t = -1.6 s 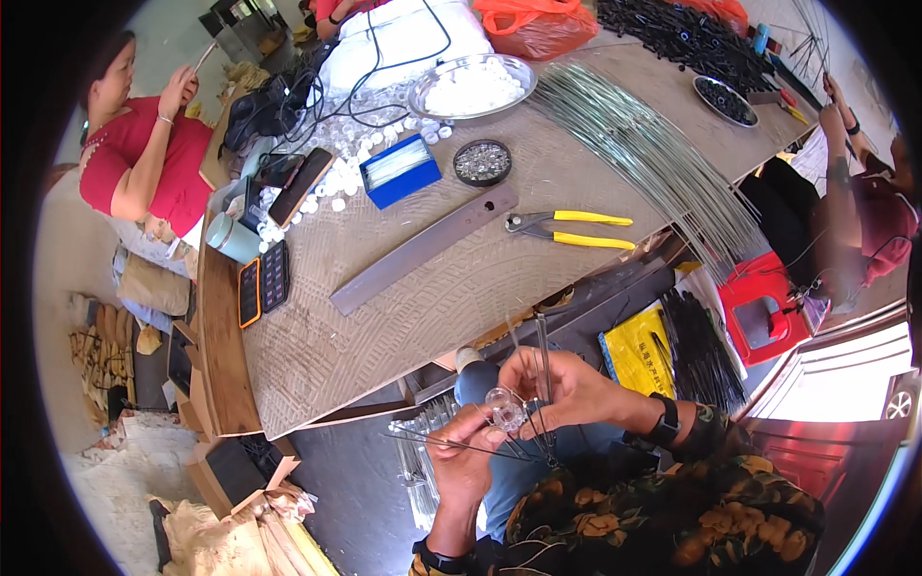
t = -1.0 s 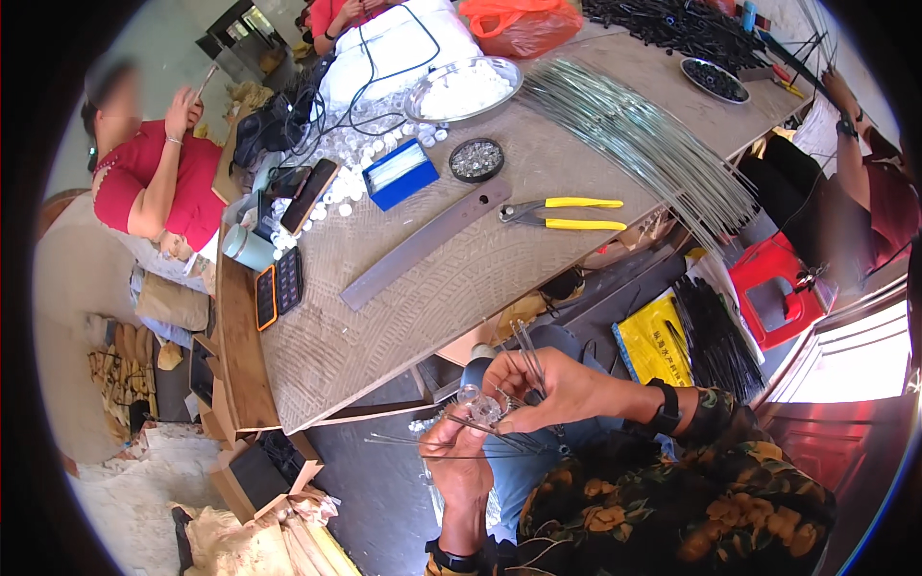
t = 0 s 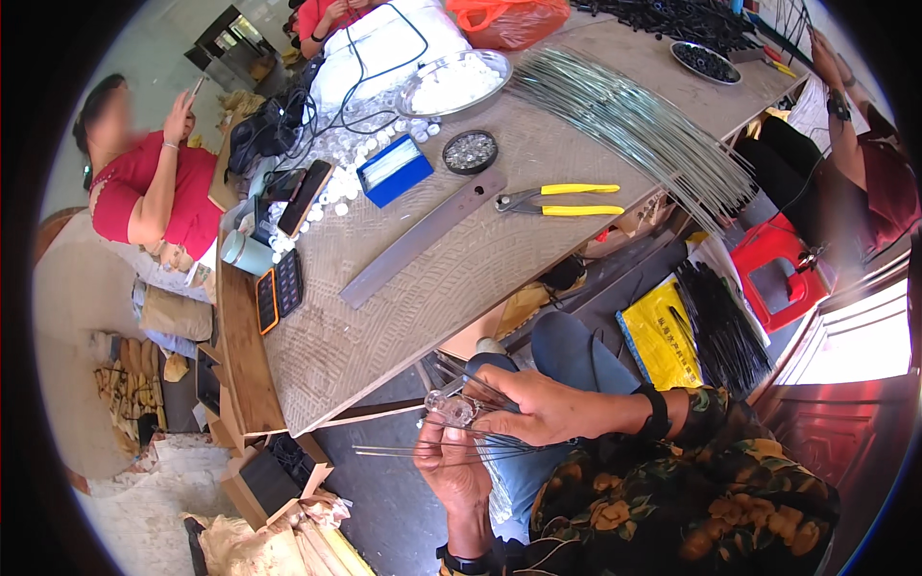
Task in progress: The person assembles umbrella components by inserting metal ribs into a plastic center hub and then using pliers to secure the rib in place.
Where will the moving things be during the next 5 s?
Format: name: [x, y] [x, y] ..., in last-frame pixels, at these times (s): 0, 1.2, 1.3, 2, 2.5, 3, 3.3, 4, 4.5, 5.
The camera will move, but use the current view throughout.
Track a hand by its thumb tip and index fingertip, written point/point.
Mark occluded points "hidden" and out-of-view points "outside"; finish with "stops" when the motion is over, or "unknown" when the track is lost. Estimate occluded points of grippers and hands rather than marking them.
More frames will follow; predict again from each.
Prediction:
clear plastic hub with metal ribs: [457, 412] [551, 401] [557, 391] [598, 388] [606, 395] [610, 399] [608, 401] [520, 371] [486, 381] [497, 393]
left hand: [456, 428]/[451, 408] [546, 423]/[532, 397] [558, 420]/[544, 397] [581, 419]/[572, 404] [581, 425]/[580, 410] [585, 421]/[578, 411] [583, 421]/[580, 410] [493, 381]/[471, 367] [520, 417]/[465, 387] [510, 414]/[482, 385]
right hand: [480, 434]/[476, 401] [561, 418]/[541, 389] [569, 410]/[549, 384] [609, 409]/[589, 378] [612, 412]/[590, 383] [620, 408]/[596, 384] [620, 408]/[597, 389] [527, 394]/[526, 364] [495, 402]/[500, 370] [506, 422]/[512, 380]

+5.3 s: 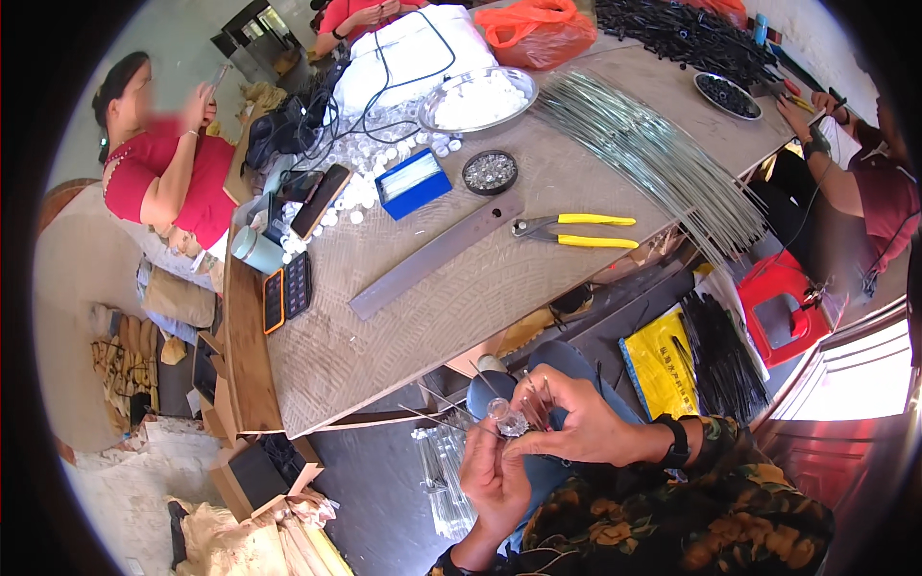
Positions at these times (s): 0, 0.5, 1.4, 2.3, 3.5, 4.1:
clear plastic hub with metal ribs: [509, 419] [501, 427] [470, 466] [445, 485] [513, 459] [508, 460]
left hand: [515, 439]/[496, 410] [511, 443]/[485, 414] [487, 484]/[485, 452] [469, 492]/[471, 473] [522, 481]/[505, 441] [523, 482]/[503, 449]
right hand: [511, 453]/[521, 409] [506, 454]/[508, 408] [511, 478]/[505, 459] [495, 492]/[502, 473] [533, 472]/[533, 462] [526, 475]/[528, 465]

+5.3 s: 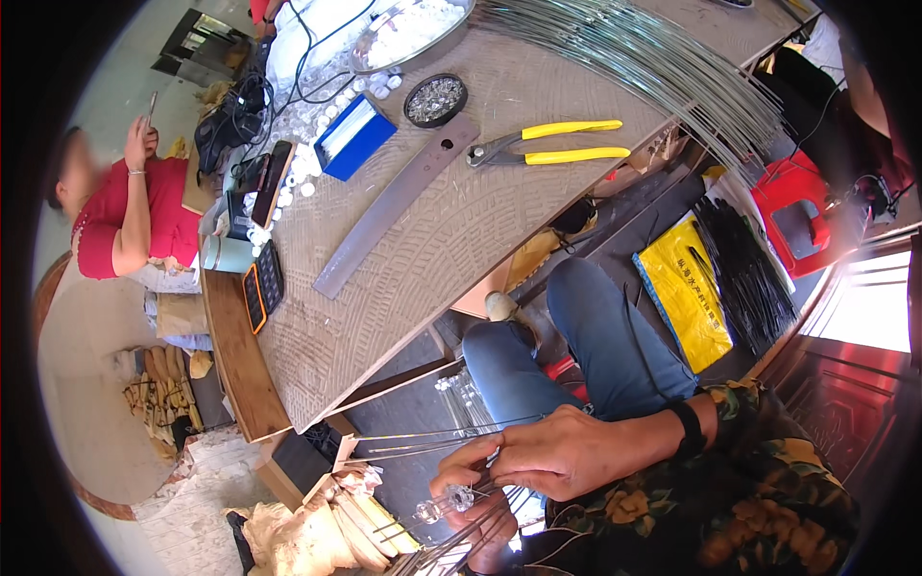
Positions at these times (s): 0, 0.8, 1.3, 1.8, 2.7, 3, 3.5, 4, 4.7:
clear plastic hub with metal ribs: [452, 500] [468, 447] [438, 458] [454, 460] [463, 453] [464, 470] [473, 495] [492, 482] [480, 469]
yellow-handled pliers: [536, 145] [536, 145] [536, 145] [565, 191] [540, 403] [539, 419] [578, 471] [588, 462] [565, 416]
left hand: [482, 513]/[474, 466] [564, 456]/[477, 426] [471, 440]/[450, 437] [498, 447]/[468, 442] [499, 440]/[473, 426] [506, 455]/[482, 433] [529, 510]/[515, 451] [536, 504]/[527, 440] [542, 487]/[512, 422]
right hand: [512, 481]/[509, 472] [508, 446]/[501, 435] [545, 189]/[560, 169] [565, 257]/[571, 230] [555, 389]/[535, 363] [558, 406]/[524, 379] [626, 492]/[590, 464] [640, 475]/[585, 452] [625, 392]/[578, 381]

